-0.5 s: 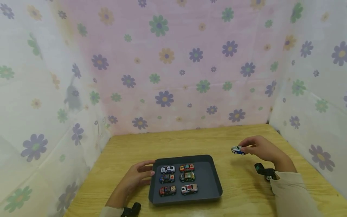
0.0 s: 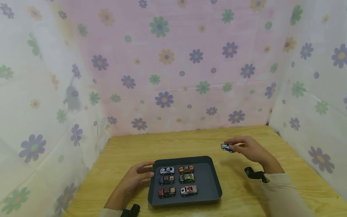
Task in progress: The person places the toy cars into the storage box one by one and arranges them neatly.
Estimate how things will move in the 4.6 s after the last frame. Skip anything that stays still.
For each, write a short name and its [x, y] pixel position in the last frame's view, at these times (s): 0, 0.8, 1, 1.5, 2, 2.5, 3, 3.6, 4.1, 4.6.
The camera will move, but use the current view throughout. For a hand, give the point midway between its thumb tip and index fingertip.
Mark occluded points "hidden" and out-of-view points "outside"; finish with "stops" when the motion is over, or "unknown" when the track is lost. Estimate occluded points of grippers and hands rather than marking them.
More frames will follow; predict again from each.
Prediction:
white, green and blue toy car: [227, 148] [212, 146] [208, 151] [201, 161] [202, 164] [202, 167] stops
right hand: [224, 145] [208, 146] [204, 150] [198, 161] [199, 164] [199, 166] [199, 166] [206, 156] [226, 157] [243, 161]

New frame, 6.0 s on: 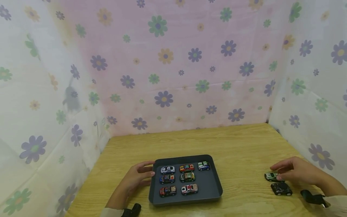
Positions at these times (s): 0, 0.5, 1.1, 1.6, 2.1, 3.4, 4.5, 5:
green toy car: [274, 177] [273, 177] [272, 177] [265, 176] [264, 176] [248, 175] [232, 164] [224, 159]
right hand: [270, 172] [270, 175] [270, 176] [264, 176] [262, 176] [246, 175] [229, 165] [221, 160]

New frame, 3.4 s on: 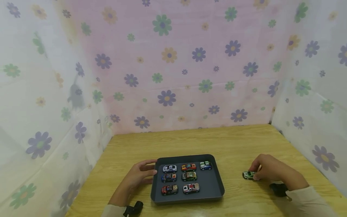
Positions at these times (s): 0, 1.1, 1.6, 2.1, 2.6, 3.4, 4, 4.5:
green toy car: [250, 175] [234, 164] [227, 159] [220, 160] [213, 164] [209, 172] [207, 175] [207, 175]
right hand: [248, 176] [231, 165] [224, 160] [217, 160] [210, 165] [205, 172] [205, 175] [205, 175]

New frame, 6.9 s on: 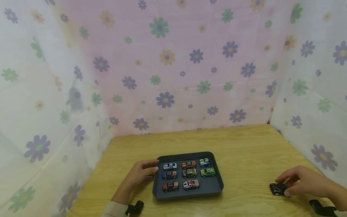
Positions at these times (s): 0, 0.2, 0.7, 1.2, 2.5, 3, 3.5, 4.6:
black toy car: [279, 189] [278, 189] [275, 189] [267, 187] [235, 168] [222, 167] [213, 172] [211, 180]
right hand: [278, 185] [277, 187] [275, 189] [265, 188] [232, 167] [220, 166] [212, 171] [207, 179]

